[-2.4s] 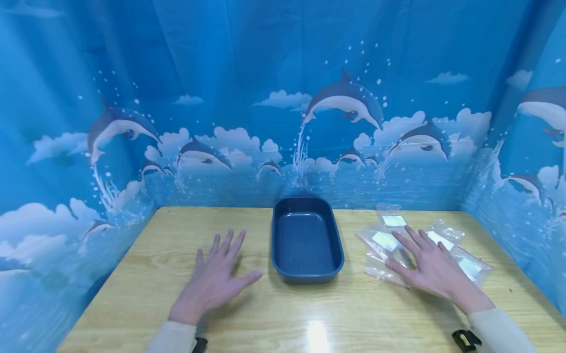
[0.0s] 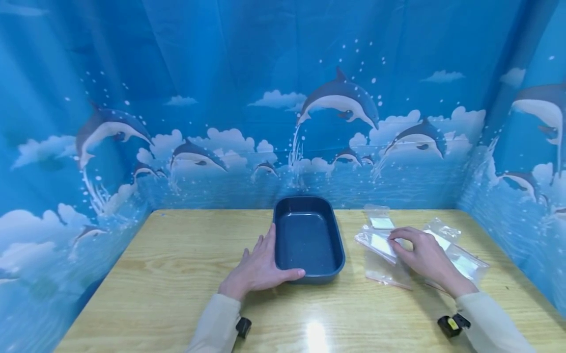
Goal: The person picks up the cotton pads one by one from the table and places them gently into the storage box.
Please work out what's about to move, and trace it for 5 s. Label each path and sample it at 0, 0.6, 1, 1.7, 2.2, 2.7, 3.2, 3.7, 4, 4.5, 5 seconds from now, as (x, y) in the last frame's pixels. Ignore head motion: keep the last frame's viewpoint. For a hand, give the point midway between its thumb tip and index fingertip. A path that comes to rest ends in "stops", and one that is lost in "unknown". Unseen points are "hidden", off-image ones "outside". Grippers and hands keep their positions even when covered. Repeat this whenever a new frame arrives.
cotton pad in clear zip bag: (378, 244) (368, 241) (350, 237) (320, 239) (307, 245) stops
right hand: (388, 241) (379, 238) (361, 233) (331, 233) (317, 240) (314, 239) (332, 235) (353, 235) (366, 239) (380, 246) (387, 245)

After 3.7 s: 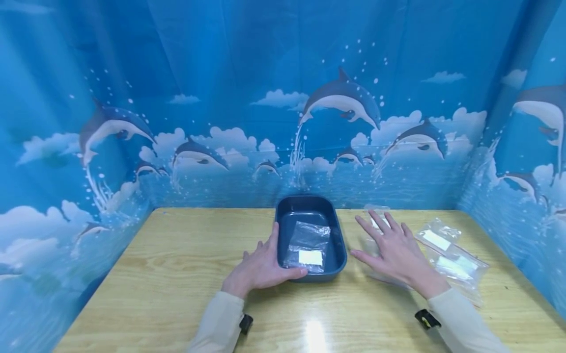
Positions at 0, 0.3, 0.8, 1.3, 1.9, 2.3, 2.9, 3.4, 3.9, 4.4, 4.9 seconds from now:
cotton pad in clear zip bag: (389, 258) (389, 258) (389, 258) (389, 258) (389, 258) (389, 258) (388, 256) (389, 256) (389, 255) (385, 249) (375, 238)
right hand: (354, 234) (366, 238) (380, 245) (387, 244) (390, 252) (390, 259) (393, 259) (395, 259) (395, 251) (393, 240) (386, 228)

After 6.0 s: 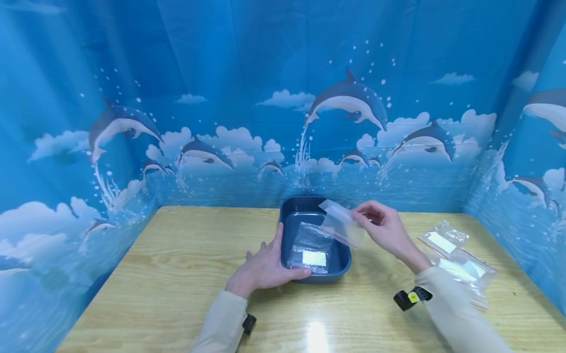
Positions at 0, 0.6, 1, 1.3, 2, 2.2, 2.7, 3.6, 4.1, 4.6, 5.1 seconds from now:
cotton pad in clear zip bag: (341, 223) (324, 234) (317, 241) (314, 245) stops
right hand: (353, 214) (329, 222) (321, 228) (321, 231) (337, 226) (348, 223) (372, 218) (385, 219) (385, 225) stops

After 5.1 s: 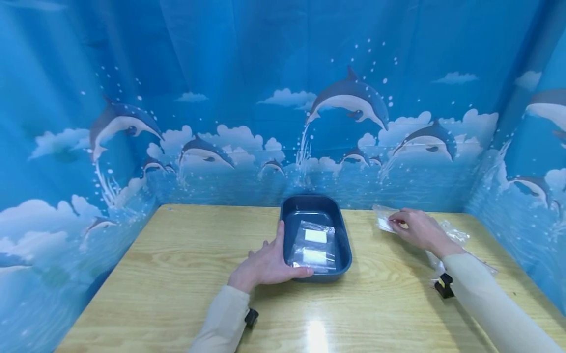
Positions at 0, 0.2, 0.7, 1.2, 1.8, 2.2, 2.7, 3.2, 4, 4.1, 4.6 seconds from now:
cotton pad in small clear bag: (385, 220) (385, 219) (374, 217) (357, 216) (333, 221) (321, 225) (313, 228) (314, 234) stops
right hand: (389, 224) (389, 224) (378, 223) (361, 223) (339, 229) (325, 231) (317, 233) (320, 231) (343, 233) (347, 234) (369, 239)

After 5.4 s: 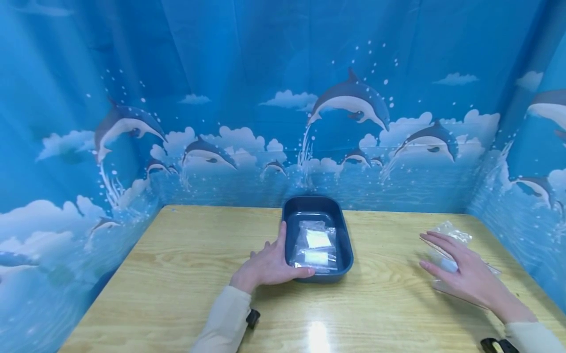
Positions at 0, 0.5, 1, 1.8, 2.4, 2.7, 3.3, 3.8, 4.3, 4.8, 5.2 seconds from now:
cotton pad in clear zip bag: (451, 269) (451, 269) (466, 279) (467, 280) (461, 278) (454, 275) (432, 262) (411, 253) (392, 246) (374, 239) (364, 238)
right hand: (420, 248) (445, 262) (458, 271) (459, 279) (455, 276) (446, 270) (426, 257) (407, 247) (389, 240) (374, 232) (366, 231)

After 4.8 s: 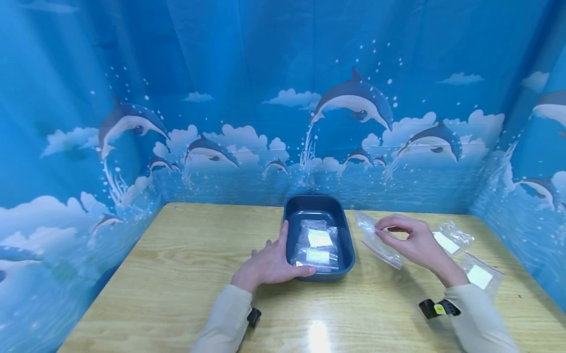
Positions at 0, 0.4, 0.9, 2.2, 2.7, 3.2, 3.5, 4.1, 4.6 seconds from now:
cotton pad in clear zip bag: (376, 239) (367, 237) (350, 231) (316, 243) stops
right hand: (376, 232) (368, 231) (351, 226) (318, 232) (333, 222) (359, 223) (373, 227) (406, 235) (430, 244)

